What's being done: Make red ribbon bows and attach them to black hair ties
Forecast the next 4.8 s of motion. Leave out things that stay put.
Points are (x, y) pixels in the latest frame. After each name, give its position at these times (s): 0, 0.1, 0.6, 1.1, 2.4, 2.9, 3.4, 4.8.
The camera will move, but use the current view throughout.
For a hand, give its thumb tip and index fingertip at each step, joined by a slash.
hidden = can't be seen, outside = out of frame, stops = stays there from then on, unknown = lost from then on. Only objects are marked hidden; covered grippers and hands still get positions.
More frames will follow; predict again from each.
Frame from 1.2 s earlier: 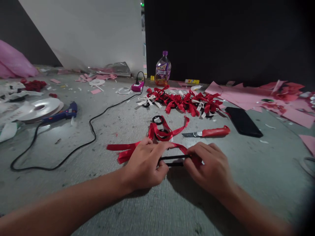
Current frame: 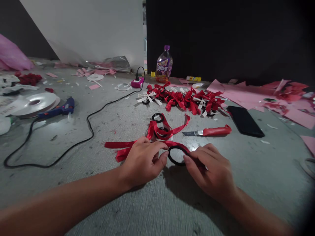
black hair tie: (178, 155) (178, 155) (179, 156) (178, 157) (198, 137) (193, 136) (201, 139) (174, 171)
red ribbon strip: (149, 133) (149, 133) (149, 133) (149, 133) (149, 133) (149, 133) (149, 133) (35, 61)
right hand: (186, 157)/(188, 163) (185, 158)/(188, 163) (184, 158)/(188, 164) (184, 159)/(188, 165) (207, 139)/(206, 142) (202, 140)/(200, 143) (213, 140)/(210, 147) (181, 165)/(183, 166)

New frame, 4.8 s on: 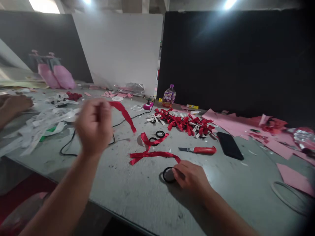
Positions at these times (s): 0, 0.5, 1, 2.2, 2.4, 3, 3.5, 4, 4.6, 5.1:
red ribbon strip: (116, 105) outside (153, 171) (214, 120) (214, 123) (196, 106) (201, 111) (205, 109) (207, 109) (203, 110)
left hand: (118, 123)/(121, 126) (139, 224)/outside (134, 181)/(133, 183) (216, 123)/(208, 133) (219, 130)/(220, 137) (201, 113)/(208, 99) (197, 124)/(212, 114) (209, 122)/(204, 106) (209, 116)/(211, 114) (205, 112)/(200, 113)
right hand: (175, 169)/(176, 171) outside/(111, 212) (158, 177)/(152, 162) (213, 118)/(199, 114) (217, 119)/(204, 107) (202, 112)/(200, 110) (198, 115)/(195, 117) (210, 111)/(208, 111) (211, 111)/(208, 109) (206, 113)/(204, 110)

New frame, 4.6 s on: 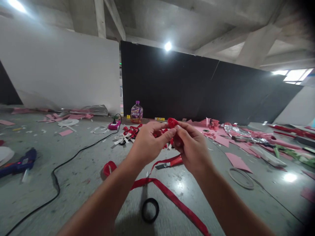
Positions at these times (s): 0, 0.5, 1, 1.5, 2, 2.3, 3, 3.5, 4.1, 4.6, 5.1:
red ribbon strip: (172, 123) (169, 125) (173, 124) (171, 125) (165, 122) (165, 124) (169, 129) (162, 125) (180, 144) (173, 136) (169, 129)
left hand: (176, 131)/(176, 127) (171, 127)/(167, 129) (179, 132)/(176, 127) (176, 132)/(180, 128) (167, 124)/(170, 124) (171, 126)/(170, 125) (174, 135)/(173, 136) (162, 126)/(163, 128) (181, 161)/(178, 168) (175, 143)/(174, 147) (175, 133)/(171, 126)
right hand: (176, 126)/(173, 124) (172, 128)/(170, 126) (174, 127)/(172, 124) (174, 126)/(172, 124) (168, 129)/(171, 124) (170, 129)/(171, 123) (168, 130)/(168, 132) (167, 131)/(166, 125) (195, 123)/(184, 113) (172, 137)/(169, 133) (170, 133)/(168, 139)

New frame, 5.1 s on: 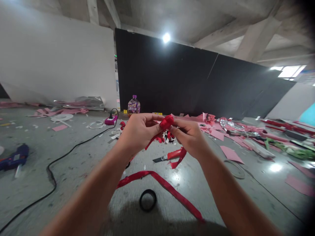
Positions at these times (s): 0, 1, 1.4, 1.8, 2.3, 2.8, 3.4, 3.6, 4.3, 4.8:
left hand: (172, 126)/(169, 120) (163, 123)/(162, 121) (167, 129)/(169, 127) (163, 127)/(166, 128) (163, 127)/(167, 125) (165, 127)/(162, 132) (169, 117)/(170, 117) (165, 115)/(165, 118) (152, 112)/(153, 114) (167, 117)/(166, 123)
right hand: (168, 126)/(165, 132) (171, 124)/(171, 128) (170, 124)/(171, 125) (164, 134)/(164, 130) (169, 124)/(171, 130) (171, 122)/(171, 127) (172, 118)/(168, 123) (173, 117)/(170, 120) (168, 123)/(169, 131) (172, 119)/(170, 125)

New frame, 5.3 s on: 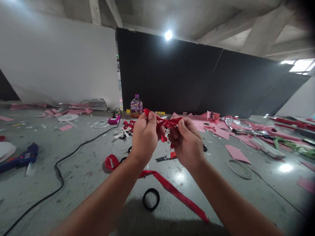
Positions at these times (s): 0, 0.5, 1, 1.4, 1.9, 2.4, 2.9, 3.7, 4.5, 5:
red ribbon strip: (164, 122) (168, 121) (173, 123) (174, 125) (170, 126) (172, 126) (172, 127) (172, 127) (169, 124) (173, 121)
left hand: (159, 110)/(159, 120) (176, 120)/(172, 131) (175, 119)/(170, 136) (176, 121)/(174, 135) (174, 123)/(171, 135) (175, 125)/(173, 134) (174, 124)/(174, 131) (176, 128)/(175, 133) (171, 117)/(168, 130) (178, 119)/(179, 131)
right hand: (178, 119)/(180, 127) (179, 115)/(178, 122) (185, 116)/(182, 121) (183, 116)/(183, 123) (172, 121)/(172, 124) (175, 121)/(175, 126) (175, 120)/(179, 125) (178, 120)/(183, 125) (174, 119)/(172, 124) (177, 118)/(175, 118)

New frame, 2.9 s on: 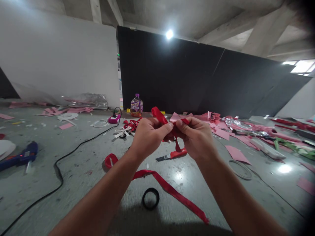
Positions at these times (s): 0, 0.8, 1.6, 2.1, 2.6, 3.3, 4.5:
red ribbon strip: (172, 127) (173, 127) (170, 124) (174, 120) (176, 120) (161, 148) (148, 199)
left hand: (175, 124)/(175, 131) (176, 128)/(175, 133) (172, 116)/(168, 129) (179, 119)/(179, 131) (175, 129)/(172, 139) (180, 168)/(176, 172) (150, 200)/(151, 207)
right hand: (176, 120)/(179, 125) (179, 119)/(184, 125) (175, 119)/(173, 124) (177, 118)/(176, 118) (174, 119)/(173, 126) (162, 161)/(167, 171) (153, 202)/(152, 203)

